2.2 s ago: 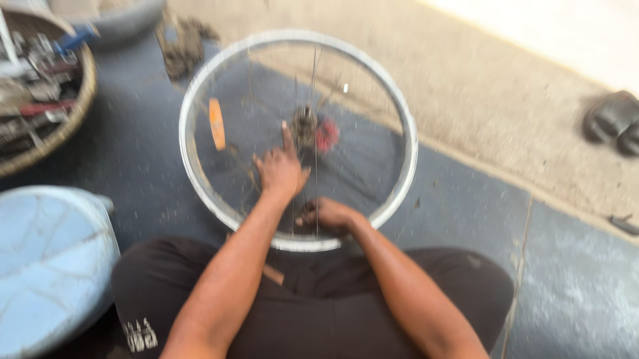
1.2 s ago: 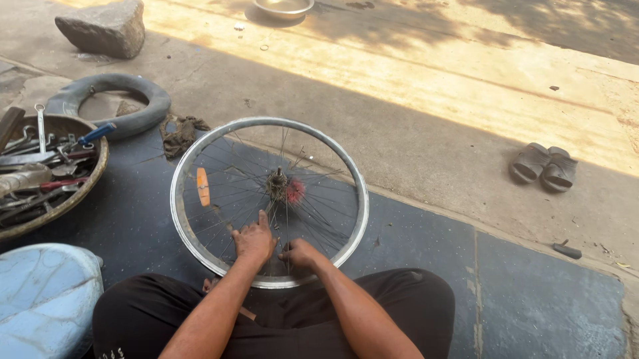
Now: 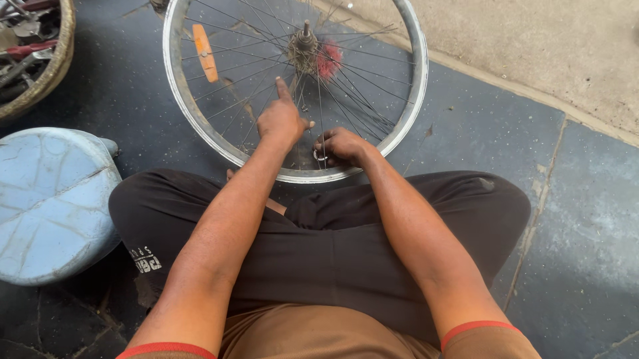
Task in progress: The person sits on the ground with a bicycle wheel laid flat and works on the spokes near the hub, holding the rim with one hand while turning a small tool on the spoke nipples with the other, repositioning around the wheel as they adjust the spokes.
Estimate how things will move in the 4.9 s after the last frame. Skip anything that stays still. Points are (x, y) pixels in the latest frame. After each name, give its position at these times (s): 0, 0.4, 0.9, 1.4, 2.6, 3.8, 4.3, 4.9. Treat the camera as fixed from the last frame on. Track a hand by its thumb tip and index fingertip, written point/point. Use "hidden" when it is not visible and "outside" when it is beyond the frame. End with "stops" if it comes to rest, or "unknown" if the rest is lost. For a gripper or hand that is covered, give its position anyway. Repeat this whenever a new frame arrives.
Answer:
left hand: (312, 123)/(271, 76) (300, 114)/(276, 81) (299, 111)/(281, 83) (301, 116)/(281, 85) (298, 111)/(279, 84) stops
right hand: (313, 145)/(313, 149) (311, 152)/(310, 154) (315, 152)/(308, 157) (312, 150)/(309, 157) (306, 152)/(307, 154) (310, 151)/(311, 155) (314, 148)/(312, 154) (297, 150)/(298, 134)

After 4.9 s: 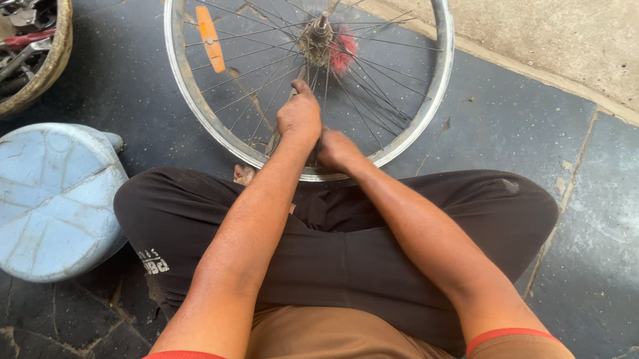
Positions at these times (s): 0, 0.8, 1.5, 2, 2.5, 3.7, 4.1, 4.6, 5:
right hand: (308, 150)/(309, 132) (328, 153)/(318, 154) (316, 150)/(321, 138) (321, 155)/(322, 154) (326, 151)/(321, 154) (319, 149)/(321, 154) (324, 150)/(321, 151) (312, 154)/(317, 145) (318, 157)/(323, 150)

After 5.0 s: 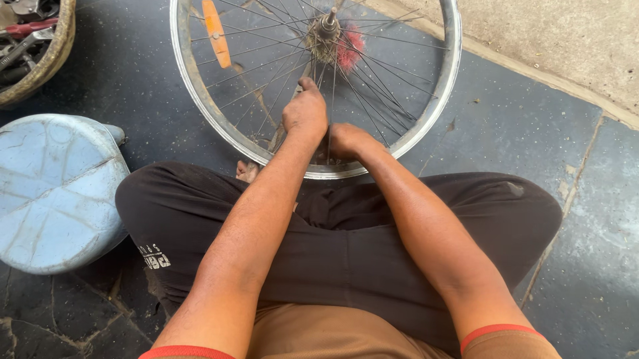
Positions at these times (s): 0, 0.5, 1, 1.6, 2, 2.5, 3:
right hand: (321, 156)/(326, 150) (330, 149)/(328, 154) (321, 157)/(325, 151) (319, 155)/(324, 147) (331, 148)/(329, 153) (319, 155)/(321, 149) (321, 157)/(315, 156)

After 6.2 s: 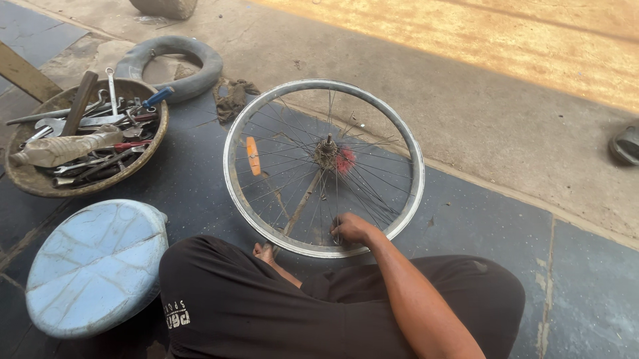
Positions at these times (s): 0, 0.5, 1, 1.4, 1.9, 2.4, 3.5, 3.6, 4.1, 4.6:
small round metal spoke wrench: (336, 235) (338, 234) (338, 233) (328, 231) (326, 229) (322, 227) (325, 227) (327, 228) (328, 229) (330, 232)
right hand: (331, 234)/(332, 234) (332, 233)/(332, 233) (330, 231)/(331, 231) (321, 223)/(319, 225) (320, 224)/(319, 225) (315, 222)/(317, 225) (323, 220)/(318, 225) (322, 221)/(319, 225) (325, 223)/(320, 228) (322, 226)/(321, 229)

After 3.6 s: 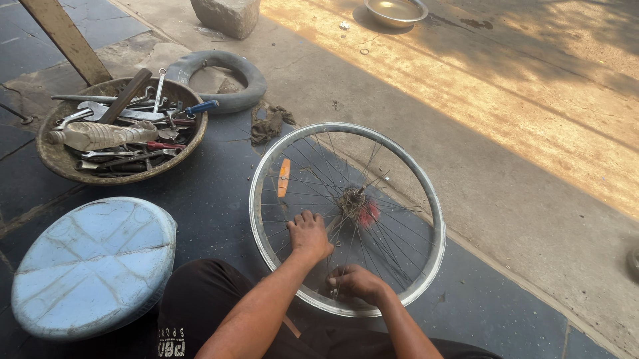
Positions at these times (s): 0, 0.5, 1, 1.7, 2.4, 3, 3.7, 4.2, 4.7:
right hand: (331, 282)/(325, 284) (332, 284)/(326, 288) (328, 287)/(326, 289) (326, 286)/(332, 277) (326, 290)/(331, 283) (334, 294)/(324, 290) (328, 283)/(331, 276) (323, 292)/(328, 291) (324, 296)/(329, 289)

